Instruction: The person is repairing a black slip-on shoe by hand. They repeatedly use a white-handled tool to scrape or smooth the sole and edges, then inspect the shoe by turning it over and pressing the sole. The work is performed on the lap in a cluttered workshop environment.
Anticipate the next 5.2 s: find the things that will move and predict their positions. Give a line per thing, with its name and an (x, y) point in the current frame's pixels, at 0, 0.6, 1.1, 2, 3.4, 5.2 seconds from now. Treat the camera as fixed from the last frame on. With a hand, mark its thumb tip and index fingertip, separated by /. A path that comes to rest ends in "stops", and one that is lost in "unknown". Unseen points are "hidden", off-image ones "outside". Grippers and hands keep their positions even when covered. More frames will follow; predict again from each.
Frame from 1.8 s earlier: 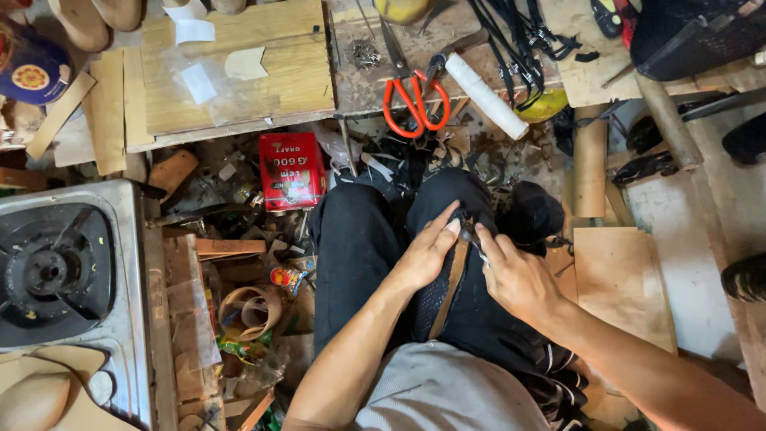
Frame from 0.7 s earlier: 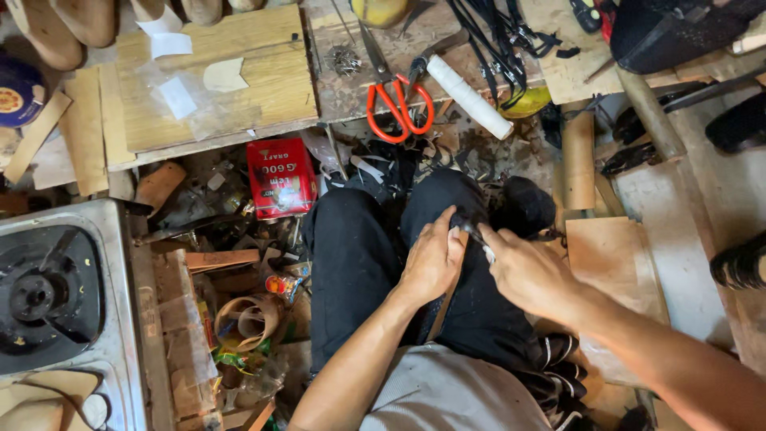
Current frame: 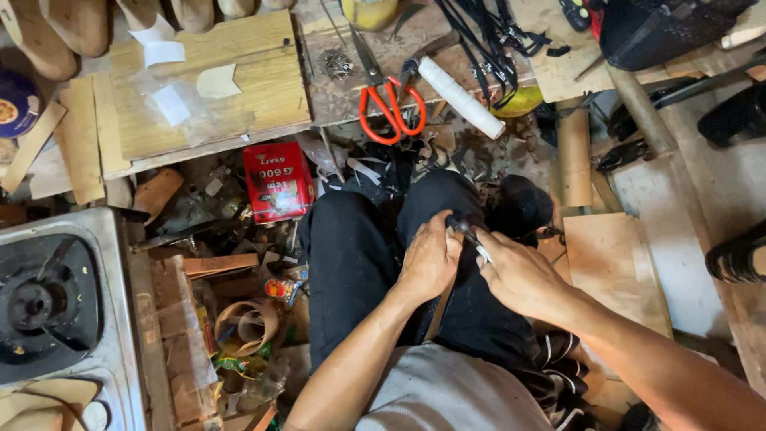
black slip-on shoe with tan sole: (439, 299) (431, 286) (422, 280) (412, 278) (410, 283) (396, 283)
pincers with white-wrapped handles: (479, 248) (462, 256) (461, 297) (465, 333) stops
hammer with white handle: (450, 87) (450, 87) (450, 87) (484, 210) (451, 241) (413, 81)
left hand: (451, 233)/(445, 211) (443, 217)/(445, 216) (416, 221)/(419, 214) (401, 235)/(396, 202) (368, 210)/(412, 206) unknown
right hand: (482, 261)/(473, 231) (467, 268)/(466, 230) (466, 309)/(459, 267) (450, 218)/(459, 193) (449, 272)/(453, 240) (409, 121)/(407, 75)

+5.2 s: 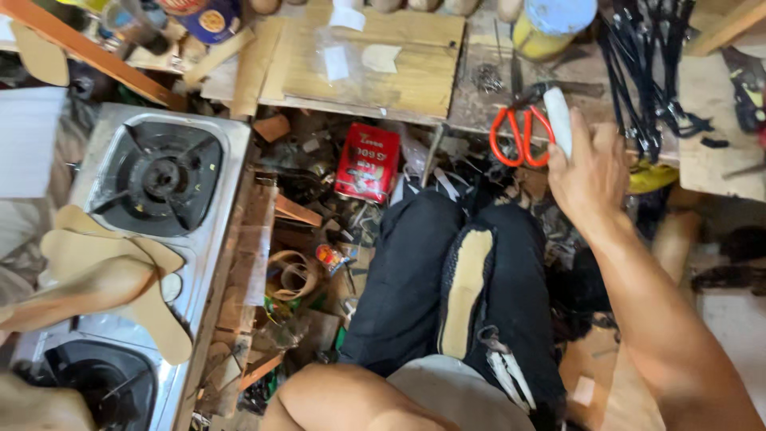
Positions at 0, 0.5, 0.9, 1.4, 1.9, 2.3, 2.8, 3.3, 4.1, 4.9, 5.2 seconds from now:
black slip-on shoe with tan sole: (463, 291) (463, 291) (463, 291) (468, 305) (483, 319) (495, 320) (491, 311) (454, 289) (422, 278) (529, 312) (529, 317)
pincers with white-wrapped handles: (505, 368) (505, 368) (501, 361) (513, 366) (649, 398) (504, 358) (506, 332) (585, 111) (466, 268) (571, 314) (574, 311)
right hand: (550, 151)/(570, 108) (486, 321)/(497, 287) (495, 374)/(505, 340) (514, 384)/(517, 365) outside/(650, 352) (516, 369)/(495, 349) (504, 343)/(500, 342) (564, 129)/(581, 97) (460, 265)/(450, 263) (606, 341)/(607, 341) (612, 342)/(613, 339)

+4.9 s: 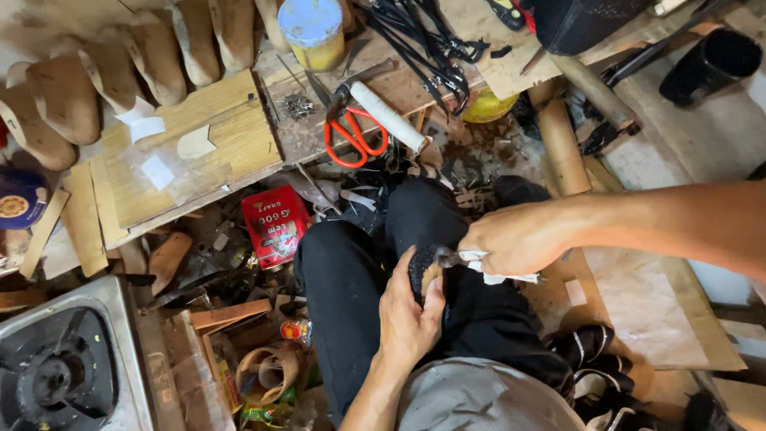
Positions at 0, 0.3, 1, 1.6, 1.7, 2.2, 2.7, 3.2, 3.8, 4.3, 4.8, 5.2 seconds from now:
black slip-on shoe with tan sole: (429, 287) (429, 292) (404, 300) (329, 291) (322, 294) (328, 293) (352, 295) (331, 302) (352, 305) (337, 303) (352, 299) (341, 297)
pincers with white-wrapped handles: (474, 260) (476, 258) (446, 277) (371, 260) (365, 267) (391, 281) (396, 276) (376, 291) (399, 292) (378, 296) (395, 286) (382, 290)
left hand: (433, 283)/(408, 249) (437, 289)/(410, 254) (411, 291)/(384, 258) (336, 281)/(307, 247) (319, 293)/(300, 258) (326, 296)/(310, 257) (361, 301)/(337, 258) (317, 300)/(323, 262) (359, 307)/(341, 271) (317, 299)/(328, 266) (347, 306)/(343, 260) (327, 292)/(334, 259)
right hand: (493, 272)/(497, 271) (498, 271)/(500, 265) (444, 288)/(423, 263) (389, 268)/(352, 240) (382, 272)/(344, 246) (384, 290)/(367, 274) (421, 281)/(371, 261) (386, 297)/(349, 272) (416, 302)/(380, 280) (379, 299)/(350, 274) (423, 283)/(371, 261) (392, 293)/(358, 267)

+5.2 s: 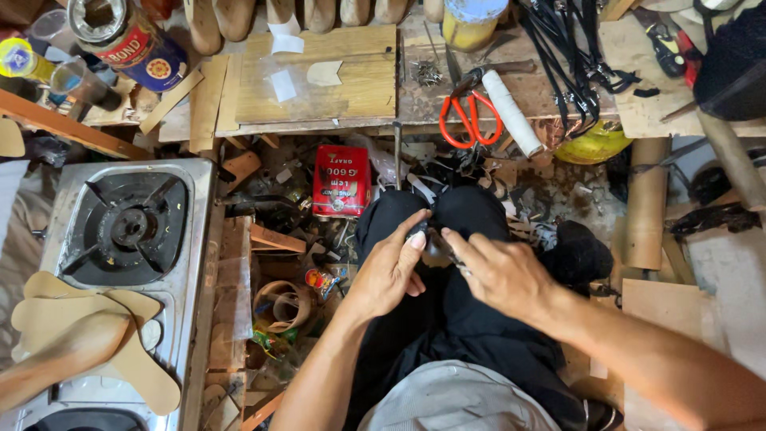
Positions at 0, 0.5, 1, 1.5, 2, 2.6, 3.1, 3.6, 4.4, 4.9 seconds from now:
black slip-on shoe with tan sole: (431, 247) (441, 259) (435, 261) (444, 263) (438, 259) (443, 259) (437, 264) (437, 257) (435, 265) (433, 258)
pincers with white-wrapped handles: (460, 261) (479, 271) (456, 274) (481, 287) (456, 275) (454, 313) (470, 292) (467, 291) (457, 317) (458, 304)
left hand: (421, 237)/(428, 214) (443, 265)/(435, 225) (422, 254)/(429, 227) (446, 277)/(442, 242) (427, 266)/(433, 230) (421, 281)/(426, 248) (431, 296)/(436, 259) (427, 276)/(433, 245) (415, 296)/(414, 263) (418, 279)/(420, 247)
right hand: (466, 268)/(447, 231) (493, 290)/(462, 254) (460, 286)/(445, 243) (498, 308)/(470, 272) (463, 288)/(450, 247) (469, 320)/(448, 322) (480, 307)/(460, 285) (481, 303)/(455, 265) (461, 325)/(457, 327) (453, 313)/(446, 296)

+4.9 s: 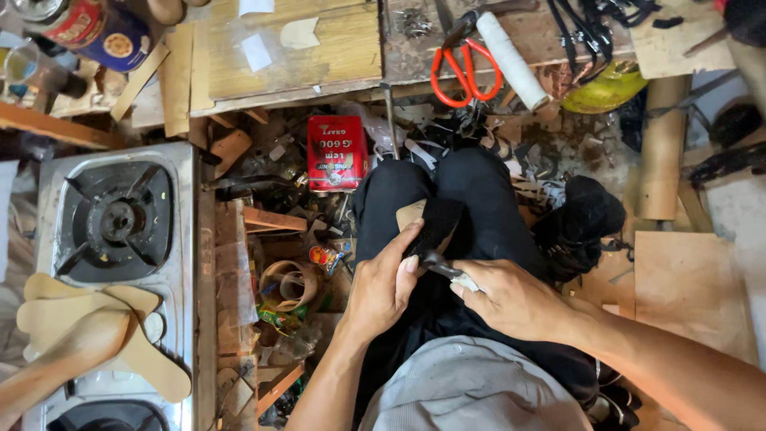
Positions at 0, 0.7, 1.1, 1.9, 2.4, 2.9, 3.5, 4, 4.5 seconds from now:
black slip-on shoe with tan sole: (429, 233) (434, 239) (428, 238) (422, 238) (405, 245) (441, 248) (449, 242) stops
pincers with white-wrapped handles: (461, 278) (449, 301) (448, 277) (480, 259) (436, 303) (448, 321) stops
hammer with white handle: (504, 49) (504, 49) (504, 49) (504, 49) (504, 49) (496, 43) (518, 216) (554, 231) (507, 220)
left hand: (414, 257)/(414, 222) (415, 275)/(412, 236) (405, 263)/(405, 229) (395, 247)/(394, 219) (372, 249)/(375, 221) (434, 190)/(419, 179) (465, 169)/(465, 178) (456, 172)/(461, 179) (432, 154)/(460, 178)
right hand: (454, 290)/(446, 272) (456, 308)/(440, 311) (440, 290)/(453, 301) (445, 268)/(436, 262) (423, 313)/(433, 304) (488, 74)/(505, 34) (517, 230)/(542, 191) (524, 244)/(538, 220) (508, 239)/(520, 207)

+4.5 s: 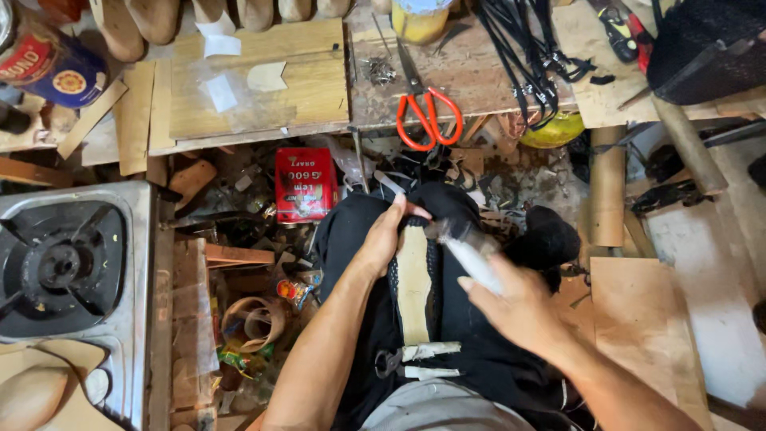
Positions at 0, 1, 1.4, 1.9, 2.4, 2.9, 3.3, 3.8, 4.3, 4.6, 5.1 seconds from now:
black slip-on shoe with tan sole: (415, 284) (414, 285) (415, 285) (415, 288) (415, 292) (434, 286) (457, 254) (447, 269) (405, 275) (396, 276) (436, 294)
pincers with white-wrapped handles: (419, 360) (419, 360) (419, 360) (419, 360) (419, 360) (419, 360) (435, 356) (456, 350) (474, 348) (475, 345) hidden
hammer with white handle: (473, 261) (584, 267) (568, 276) (491, 261) (458, 225) (469, 108) (475, 113) stops
left hand: (400, 197)/(427, 219) (402, 196)/(429, 222) (407, 197)/(434, 226) (397, 192)/(431, 221) (390, 195)/(432, 213) (426, 199)/(454, 221) (453, 184)/(472, 206) (444, 185)/(467, 206) (386, 203)/(410, 201) (382, 214)/(392, 203) (373, 206)/(401, 187)
right hand: (474, 283)/(483, 251) (513, 286)/(519, 244) (503, 288)/(511, 249) (476, 279)/(477, 264) (456, 251)/(465, 216) (485, 139)/(490, 96) (476, 312)/(476, 307) (490, 347)/(474, 333) (469, 350)/(472, 348) (478, 355)/(469, 326) (464, 385)/(458, 352)

